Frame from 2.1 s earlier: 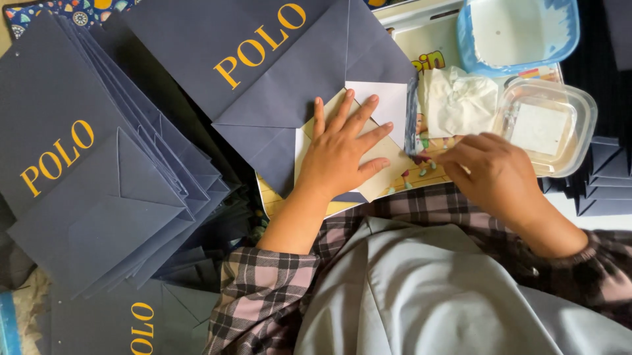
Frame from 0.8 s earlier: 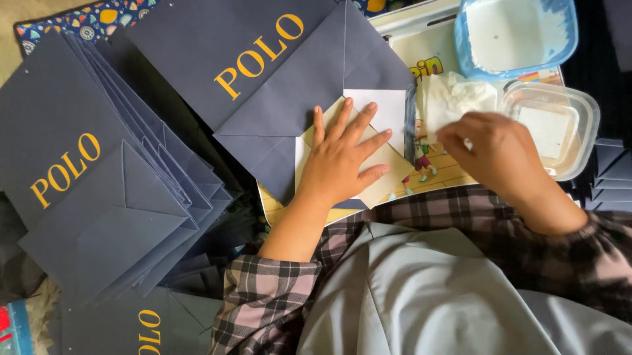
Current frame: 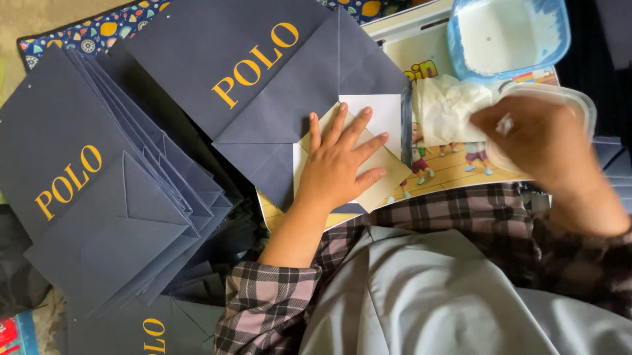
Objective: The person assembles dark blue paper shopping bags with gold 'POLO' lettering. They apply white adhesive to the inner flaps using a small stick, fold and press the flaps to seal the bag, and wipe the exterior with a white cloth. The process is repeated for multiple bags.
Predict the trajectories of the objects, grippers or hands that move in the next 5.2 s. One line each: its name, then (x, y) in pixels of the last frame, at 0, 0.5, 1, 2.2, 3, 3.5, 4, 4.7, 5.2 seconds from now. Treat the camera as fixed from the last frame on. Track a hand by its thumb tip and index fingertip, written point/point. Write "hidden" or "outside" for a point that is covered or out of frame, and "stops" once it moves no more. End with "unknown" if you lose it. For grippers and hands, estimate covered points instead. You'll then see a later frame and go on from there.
dark blue POLO paper bag: (275, 86) (278, 84) (275, 87) (269, 92) (263, 94) (269, 89) (271, 91) (266, 91) (265, 96)
small glue stick: (447, 77) (487, 34) (494, 80) (401, 180) (389, 188) (441, 111) (498, 28) (515, 34) (370, 181)
left hand: (387, 170)/(388, 138) (387, 170)/(387, 136) (384, 167)/(384, 134) (374, 152)/(383, 130) (376, 151)/(381, 129) (375, 155)/(381, 133) (365, 149)/(369, 131) (302, 167)/(296, 144) (303, 167)/(293, 146)
right hand: (478, 121)/(475, 120) (522, 25)/(508, 33) (511, 80)/(513, 79) (421, 186)/(411, 186) (409, 192)/(401, 192) (413, 190)/(412, 187) (523, 28)/(513, 29) (538, 43)/(536, 43) (391, 173)/(383, 175)

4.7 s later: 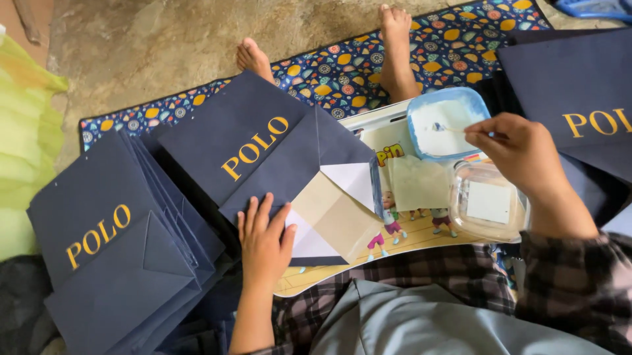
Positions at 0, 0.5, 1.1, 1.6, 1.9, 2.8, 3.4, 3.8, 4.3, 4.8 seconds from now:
dark blue POLO paper bag: (269, 164) (267, 167) (267, 170) (269, 172) (273, 169) (283, 176) (289, 176) stops
small glue stick: (453, 129) (350, 238) (349, 253) (345, 250) (329, 255) (309, 254) hidden hidden hidden hidden
left hand: (294, 224)/(290, 205) (295, 224)/(288, 207) (297, 224)/(289, 209) (294, 223)/(288, 208) (290, 220)/(292, 206) (276, 220)/(287, 206) (278, 219)/(285, 202) (277, 220)/(285, 200) stops
right hand: (470, 136)/(470, 135) (367, 231)/(360, 233) (360, 247)/(358, 247) (355, 248)/(356, 243) (332, 244)/(333, 240) (321, 239)/(314, 246) (324, 242)/(321, 250) (316, 246)/(319, 252) (311, 249)/(315, 253) (329, 250)/(322, 254)

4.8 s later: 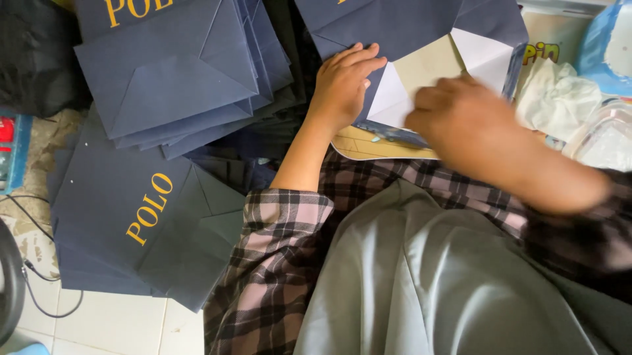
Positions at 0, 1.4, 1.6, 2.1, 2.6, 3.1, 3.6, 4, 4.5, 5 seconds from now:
dark blue POLO paper bag: (409, 32) (408, 36) (409, 35) (409, 36) (408, 35) (407, 34) (418, 11) (415, 22) (412, 12) (405, 7)
small glue stick: hidden (463, 149) hidden hidden hidden hidden outside outside stops
left hand: (360, 82)/(384, 59) (360, 82)/(383, 64) (360, 80)/(383, 63) (358, 81)/(382, 64) (359, 79)/(383, 64) (359, 80)/(383, 65) (357, 91)/(387, 72) (366, 100)/(389, 80) (382, 100)/(388, 71) (379, 103)/(390, 79)
right hand: (434, 128)/(424, 129) (491, 138)/(476, 148) (475, 135)/(470, 141) (428, 136)/(429, 137) (432, 128)/(425, 130) (487, 142)/(479, 148) outside (515, 183)/(517, 174) (421, 162)/(429, 116) (406, 128)/(417, 75)

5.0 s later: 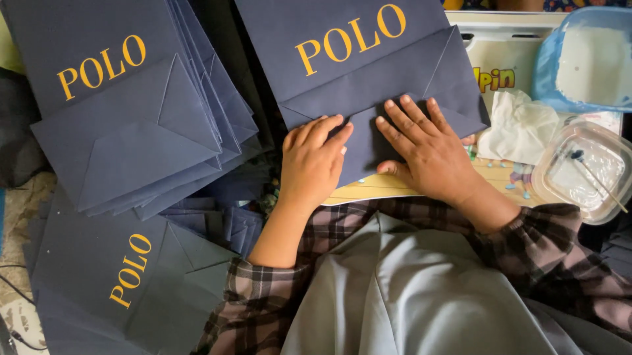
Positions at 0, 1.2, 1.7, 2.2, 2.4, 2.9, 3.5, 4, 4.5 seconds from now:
dark blue POLO paper bag: (355, 57) (370, 38) (364, 34) (363, 35) (359, 33) (361, 31) (360, 32) (360, 28) (356, 31)
white cloth: (515, 127) (490, 121) (447, 130) (422, 125) (424, 94) (445, 103) (441, 103) (412, 122) (338, 171)
left hand: (346, 148)/(353, 124) (364, 140)/(369, 110) (361, 138)/(364, 107) (362, 140)/(365, 108) (363, 139)/(365, 106) (367, 139)/(367, 106) (366, 140)/(366, 107) (366, 140)/(366, 106) (272, 126)/(269, 84)
right hand: (375, 171)/(378, 119) (494, 118)/(485, 112) (413, 177)/(426, 121) (395, 183)/(403, 115) (389, 151)/(401, 82) (424, 144)/(424, 91) (425, 134)/(434, 91) (387, 174)/(401, 113) (336, 222)/(328, 159)

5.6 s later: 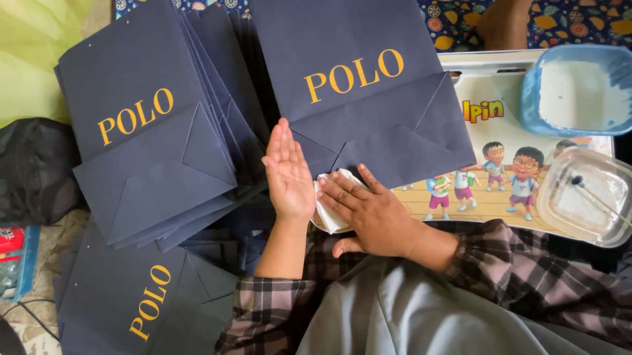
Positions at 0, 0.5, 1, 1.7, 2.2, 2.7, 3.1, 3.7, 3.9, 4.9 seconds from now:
dark blue POLO paper bag: (355, 77) (353, 78) (357, 76) (329, 73) (348, 71) (356, 69) (357, 71) (369, 73) stops
white cloth: (338, 199) (351, 144) (383, 158) (360, 130) (400, 166) (399, 137) (421, 160) (370, 141) (363, 138) (453, 131)
left hand: (263, 159)/(274, 125) (289, 152)/(291, 125) (331, 152)/(318, 124) (342, 154)/(328, 127) (348, 156)/(338, 127) (351, 158)/(341, 129) (352, 156)/(343, 130) (355, 158)/(346, 130) stops
right hand: (333, 258)/(318, 191) (336, 194)/(339, 134) (364, 210)/(369, 147) (344, 172)/(347, 118) (381, 213)/(385, 154) (380, 184)/(386, 125) (407, 209)/(409, 152) (350, 199)/(354, 132) (344, 196)/(350, 129) (432, 174)/(450, 118)

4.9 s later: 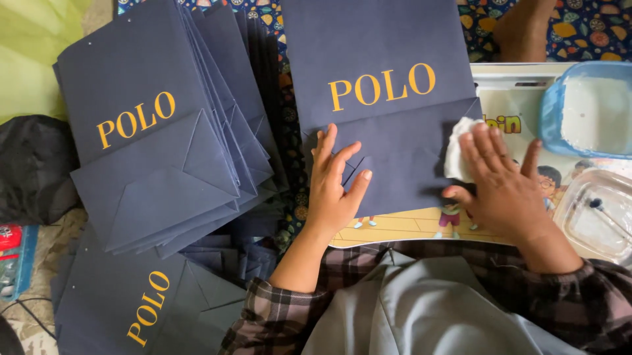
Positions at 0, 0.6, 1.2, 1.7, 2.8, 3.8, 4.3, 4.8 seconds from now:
dark blue POLO paper bag: (382, 89) (383, 88) (386, 89) (381, 124) (176, 206) (183, 203) (171, 204) (163, 195)
white cloth: (467, 150) (488, 157) (521, 163) stops
left hand: (366, 173)/(358, 147) (375, 177)/(367, 149) (362, 175)/(340, 141) (349, 175)/(310, 152) (137, 217)/(121, 215) (177, 214)/(130, 206) (220, 215)/(173, 191) (211, 210)/(173, 190)
right hand: (443, 193)/(464, 136) (471, 183)/(489, 142) (482, 173)/(484, 164) (438, 166)/(460, 120) (231, 186)/(216, 154) (273, 215)/(256, 191) (283, 210)/(274, 189) (260, 220)/(245, 196)

